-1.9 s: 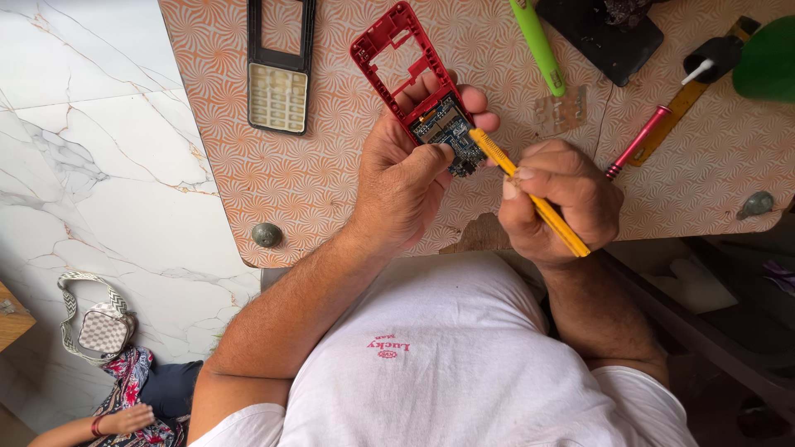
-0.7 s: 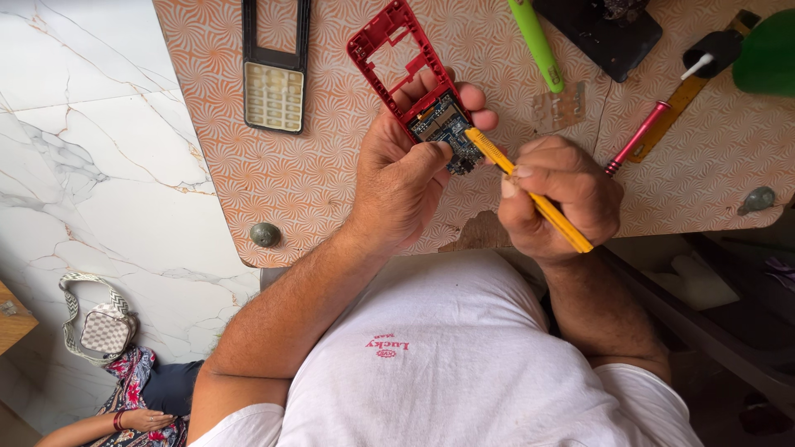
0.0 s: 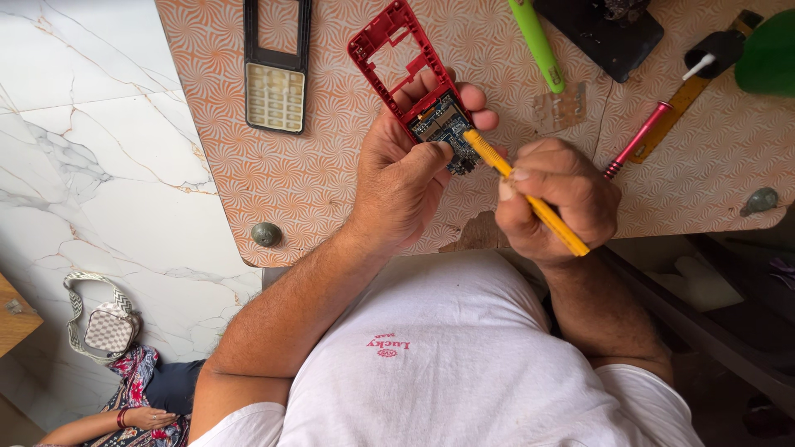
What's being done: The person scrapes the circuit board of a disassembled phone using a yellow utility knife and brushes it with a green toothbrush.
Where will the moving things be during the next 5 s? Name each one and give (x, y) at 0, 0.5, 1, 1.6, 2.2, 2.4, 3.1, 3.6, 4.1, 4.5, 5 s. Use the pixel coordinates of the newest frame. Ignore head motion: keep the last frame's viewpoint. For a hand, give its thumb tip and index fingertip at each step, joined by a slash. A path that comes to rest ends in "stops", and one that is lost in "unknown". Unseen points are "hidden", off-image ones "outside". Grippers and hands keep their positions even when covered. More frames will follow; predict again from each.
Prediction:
red phone frame with circuit board: (417, 93) (418, 91) (415, 92) (414, 92) (426, 92) (448, 110) (456, 117) (453, 116) (449, 113) (443, 107) (440, 104)
yellow utility knife: (525, 192) (532, 192) (548, 186) (563, 170) (559, 174) (555, 164) (589, 153) (581, 167) (598, 168) (600, 169) (575, 191)
left hand: (445, 153)/(447, 81) (444, 153)/(446, 79) (446, 153)/(445, 83) (445, 153)/(446, 74) (449, 158)/(459, 76) (457, 172)/(475, 89) (464, 179)/(487, 104) (462, 175)/(481, 101) (461, 176)/(478, 97) (456, 170)/(474, 90) (453, 165)/(464, 88)
right hand: (508, 179)/(527, 173) (516, 177)/(535, 173) (531, 170)/(554, 169) (552, 157)/(573, 150) (543, 163)/(567, 150) (541, 162)/(558, 145) (578, 147)/(595, 133) (571, 161)/(587, 150) (603, 167)/(601, 143) (616, 183)/(584, 129) (532, 165)/(547, 152)

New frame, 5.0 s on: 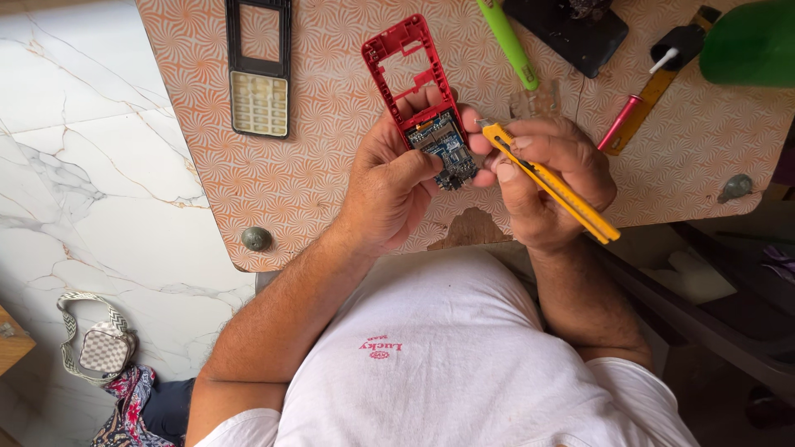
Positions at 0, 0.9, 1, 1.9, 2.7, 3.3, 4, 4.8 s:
red phone frame with circuit board: (420, 107) (414, 116) (411, 115) (413, 106) (397, 102) (402, 101) (411, 104) (412, 100)
yellow utility knife: (550, 181) (544, 193) (553, 190) (561, 193) (509, 199) (505, 197) (512, 194) (511, 193)
left hand: (436, 164)/(442, 91) (449, 146)/(436, 102) (449, 145)/(436, 103) (407, 144)/(432, 98) (425, 173)/(428, 92) stops
right hand: (509, 159)/(521, 145) (499, 178)/(516, 162) (509, 174)/(526, 158) (522, 162)/(541, 156) (483, 181)/(501, 170) (479, 177)/(495, 167) (487, 174)/(501, 166) (486, 177)/(502, 165)

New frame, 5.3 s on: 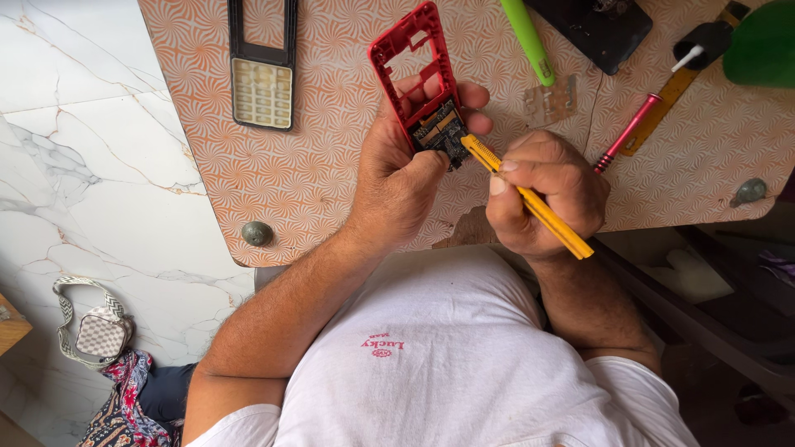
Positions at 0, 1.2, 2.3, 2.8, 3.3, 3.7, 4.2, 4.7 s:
right hand: (502, 171)/(517, 166) (500, 176)/(518, 166) (505, 165)/(523, 160) (504, 166)/(521, 162) (494, 187)/(513, 172) (507, 174)/(523, 165) stops

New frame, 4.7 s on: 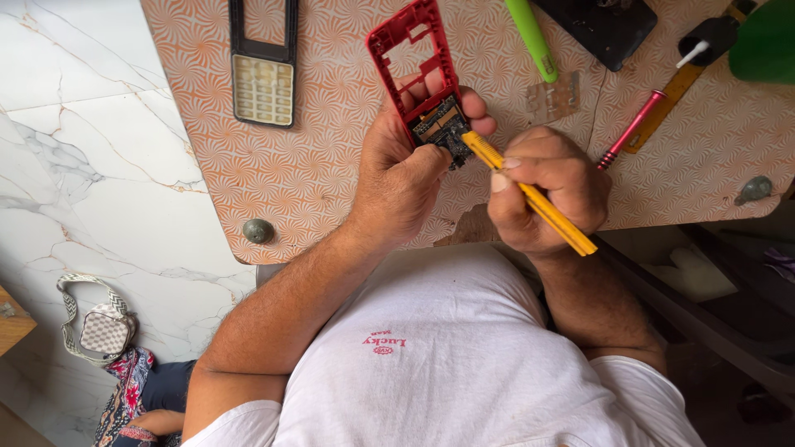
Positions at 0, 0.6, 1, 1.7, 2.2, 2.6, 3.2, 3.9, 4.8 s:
right hand: (501, 174)/(521, 162) (498, 181)/(517, 164) (498, 181)/(517, 166) (504, 170)/(523, 163) (498, 174)/(518, 167) (511, 160)/(528, 156) (500, 177)/(519, 166) (506, 169)/(524, 161) (511, 160)/(527, 156)

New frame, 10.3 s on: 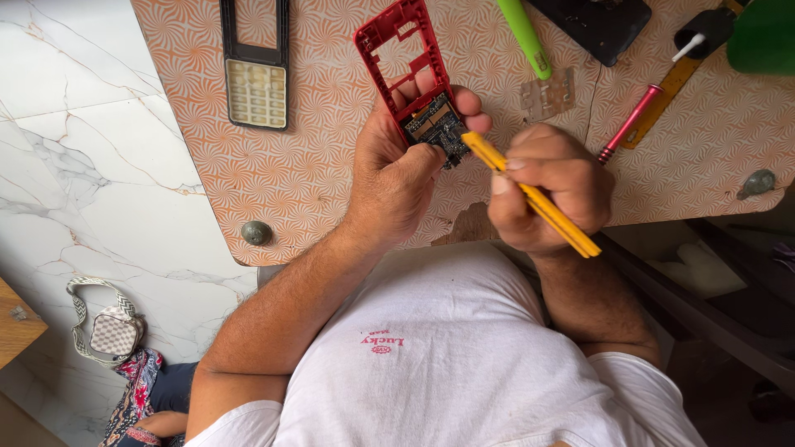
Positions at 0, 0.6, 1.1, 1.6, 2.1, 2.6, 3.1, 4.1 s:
right hand: (501, 175)/(525, 165) (490, 173)/(511, 163) (491, 172)/(512, 163) (486, 177)/(509, 165) (484, 174)/(503, 164) (491, 172)/(513, 162) (494, 163)/(516, 159) (495, 161)/(515, 153)

